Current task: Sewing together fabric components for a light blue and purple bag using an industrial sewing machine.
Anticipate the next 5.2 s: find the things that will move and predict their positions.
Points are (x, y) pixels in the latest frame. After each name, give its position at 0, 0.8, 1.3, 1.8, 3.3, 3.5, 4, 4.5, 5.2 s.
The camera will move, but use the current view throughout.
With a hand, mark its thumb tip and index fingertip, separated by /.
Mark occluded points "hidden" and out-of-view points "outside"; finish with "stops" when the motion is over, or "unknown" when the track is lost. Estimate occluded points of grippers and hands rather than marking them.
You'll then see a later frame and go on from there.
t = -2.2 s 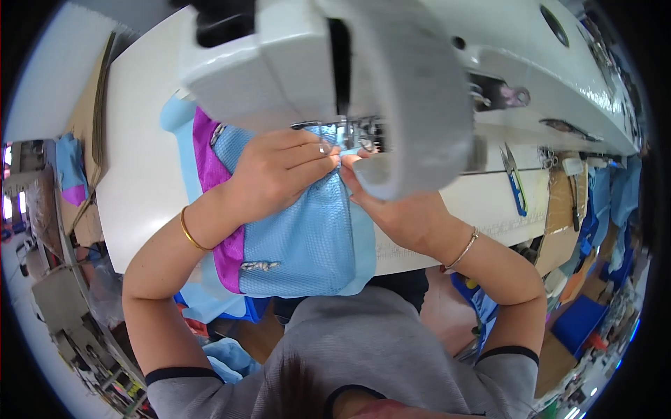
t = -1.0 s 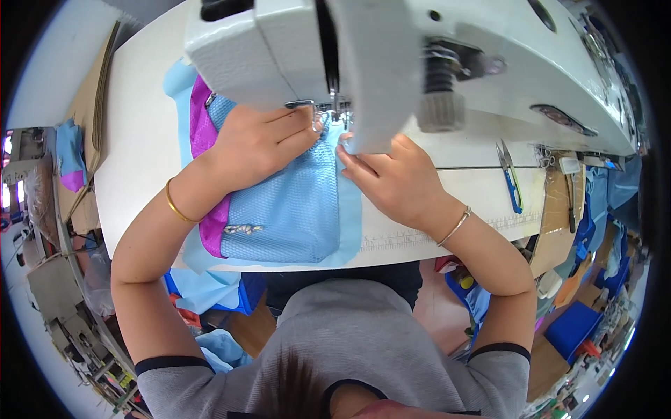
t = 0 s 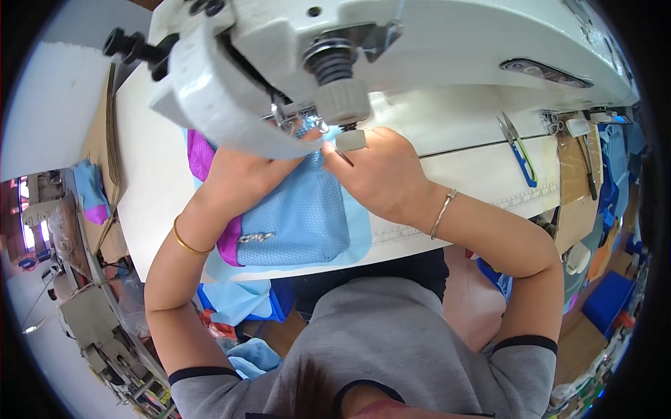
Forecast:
blue and yellow thread snips: (519, 153) (520, 144) (373, 123) (364, 122) hidden hidden hidden hidden hidden
left hand: (283, 159)/(305, 138) (296, 140)/(308, 128) (299, 141)/(309, 129) (291, 148)/(305, 137) (304, 148)/(312, 135) (296, 150)/(302, 136) (289, 154)/(308, 141) (294, 156)/(314, 140) (297, 150)/(316, 127)
right hand: (345, 170)/(341, 161) (515, 154)/(522, 137) (357, 146)/(358, 137) (350, 141)/(352, 135) (365, 132)/(368, 124) (365, 144)/(356, 132) (344, 137)/(349, 131) (351, 136)/(354, 129) (355, 145)/(350, 133)

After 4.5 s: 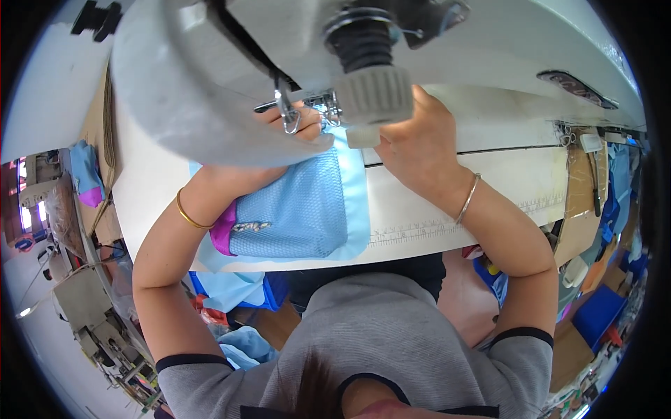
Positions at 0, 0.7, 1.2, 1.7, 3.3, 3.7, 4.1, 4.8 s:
blue and yellow thread snips: hidden hidden hidden (381, 114) hidden hidden hidden (373, 126)
left hand: (296, 145)/(318, 130) (299, 140)/(321, 116) (290, 140)/(311, 122) (283, 146)/(303, 133) (303, 142)/(315, 130) (292, 140)/(311, 130) (297, 141)/(324, 127) (307, 137)/(318, 127)

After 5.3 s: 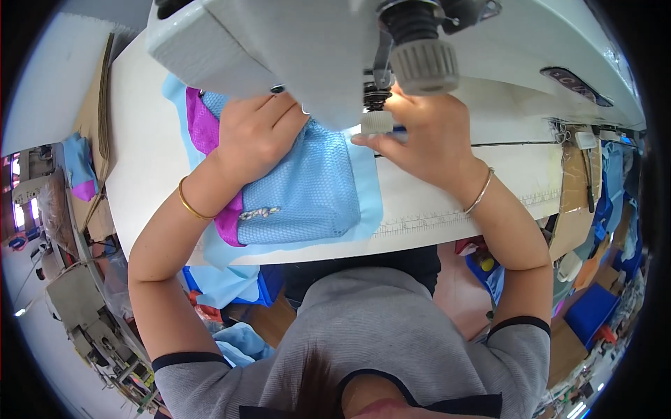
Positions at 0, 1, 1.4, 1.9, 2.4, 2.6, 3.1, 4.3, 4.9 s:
light blue and purple bag panel: (283, 171) (284, 178) (286, 178) (289, 181) (291, 181) (292, 182) (284, 177) (295, 180) (289, 177)
blue and yellow thread snips: (393, 130) (349, 180) (346, 181) hidden hidden hidden (373, 156) (364, 167) (342, 201)
left hand: (293, 120)/(302, 108) (296, 122)/(315, 106) (305, 125)/(308, 104) (298, 127)/(311, 105) (296, 118)/(312, 113) (295, 122)/(312, 113) (302, 128)/(315, 114) (304, 112)/(312, 100) (313, 115)/(297, 120)
right hand: (372, 134)/(377, 113) (358, 164)/(350, 146) (360, 166)/(353, 153) (357, 150)/(367, 121) (363, 116)/(375, 110) (361, 114)/(375, 110) (367, 149)/(366, 124) (366, 151)/(363, 145) (347, 188)/(332, 170)

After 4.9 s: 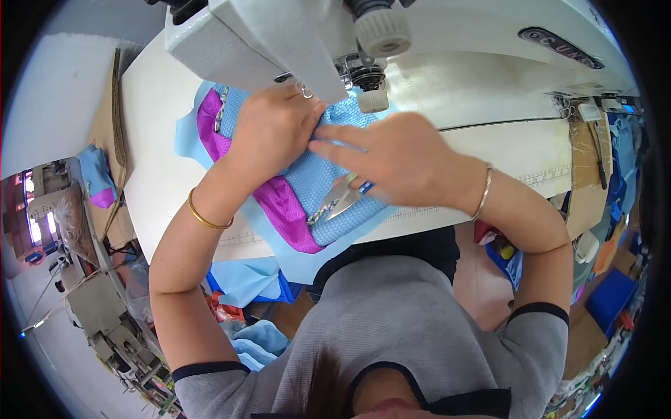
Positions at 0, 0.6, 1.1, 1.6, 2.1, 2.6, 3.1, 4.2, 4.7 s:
light blue and purple bag panel: (302, 168) (329, 162) (340, 161) (359, 154) (354, 150) (352, 152) (353, 154) (356, 154) (351, 157)
blue and yellow thread snips: (354, 189) (366, 190) (390, 185) (460, 171) (430, 239) (430, 240) (411, 207) (331, 153) (382, 158)
left hand: (321, 108)/(307, 114) (323, 110)/(315, 104) (318, 107)/(311, 103) (316, 135)/(319, 109) (319, 223)/(340, 204) (327, 228)/(333, 213) (323, 128)/(312, 106) (322, 87)/(313, 90) (321, 93)/(314, 99)
right hand: (358, 175)/(343, 159) (380, 176)/(383, 171) (387, 160)/(379, 146) (459, 163)/(436, 147) (438, 219)/(429, 201) (439, 221)/(431, 203) (407, 202)/(404, 176) (322, 162)/(337, 156) (340, 178)/(358, 160)

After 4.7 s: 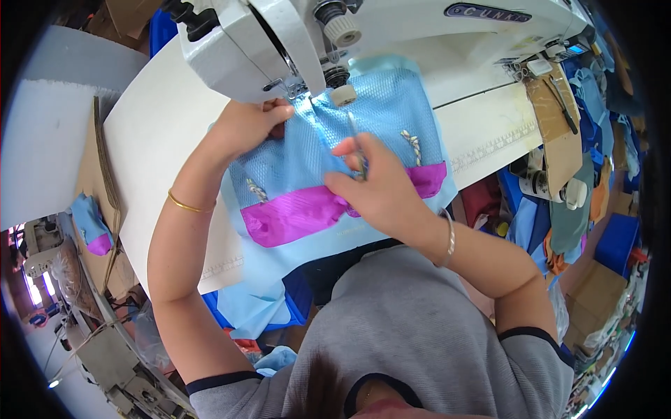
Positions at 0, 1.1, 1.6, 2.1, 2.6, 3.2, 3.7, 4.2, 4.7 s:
light blue and purple bag panel: (330, 162) (324, 164) (323, 167) (320, 171) (325, 167) stops
blue and yellow thread snips: (359, 155) (343, 126) (332, 138) (339, 140) (340, 109) hidden hidden hidden hidden
left hand: (293, 110)/(287, 117) (295, 117)/(293, 110) (295, 149)/(306, 120) (294, 146)/(303, 118) (307, 150)/(304, 117) (307, 151)/(306, 116) (307, 152)/(307, 114) (309, 154)/(301, 113) (308, 153)/(298, 110)
right hand: (325, 180)/(338, 163) (318, 133)/(340, 146) (316, 140)/(333, 145) (324, 146)/(330, 146) (352, 126)/(351, 118) (342, 133)/(343, 132) (344, 128)/(345, 129) (347, 129)/(348, 131) (348, 126)/(344, 126)

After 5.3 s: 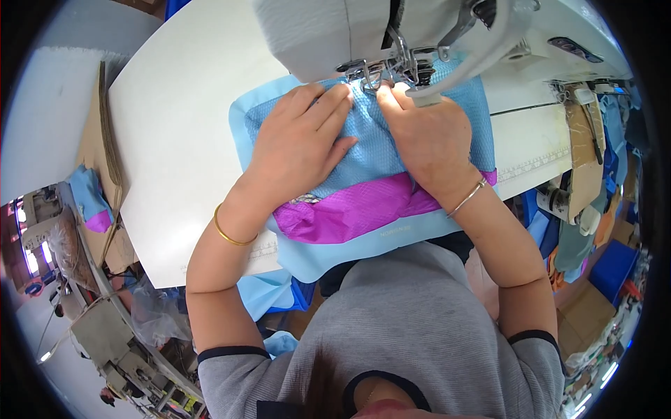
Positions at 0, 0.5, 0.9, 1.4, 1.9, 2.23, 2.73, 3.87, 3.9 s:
blue and yellow thread snips: hidden hidden hidden hidden hidden (391, 91) (394, 91) (377, 132) (379, 133)
left hand: (347, 140)/(351, 98) (331, 133)/(345, 101) (331, 133)/(349, 100) (332, 134)/(352, 95) (333, 132)/(347, 99) (342, 132)/(351, 98) (348, 130)/(355, 98) (343, 135)/(356, 111) (344, 136)/(356, 112)
right hand: (394, 115)/(392, 119) (392, 119)/(393, 123) (394, 115)/(393, 119) (389, 113)/(389, 114) (387, 109)/(386, 103) (409, 115)/(411, 116) (409, 99)/(413, 99) (368, 138)/(381, 141) (370, 141)/(382, 143)

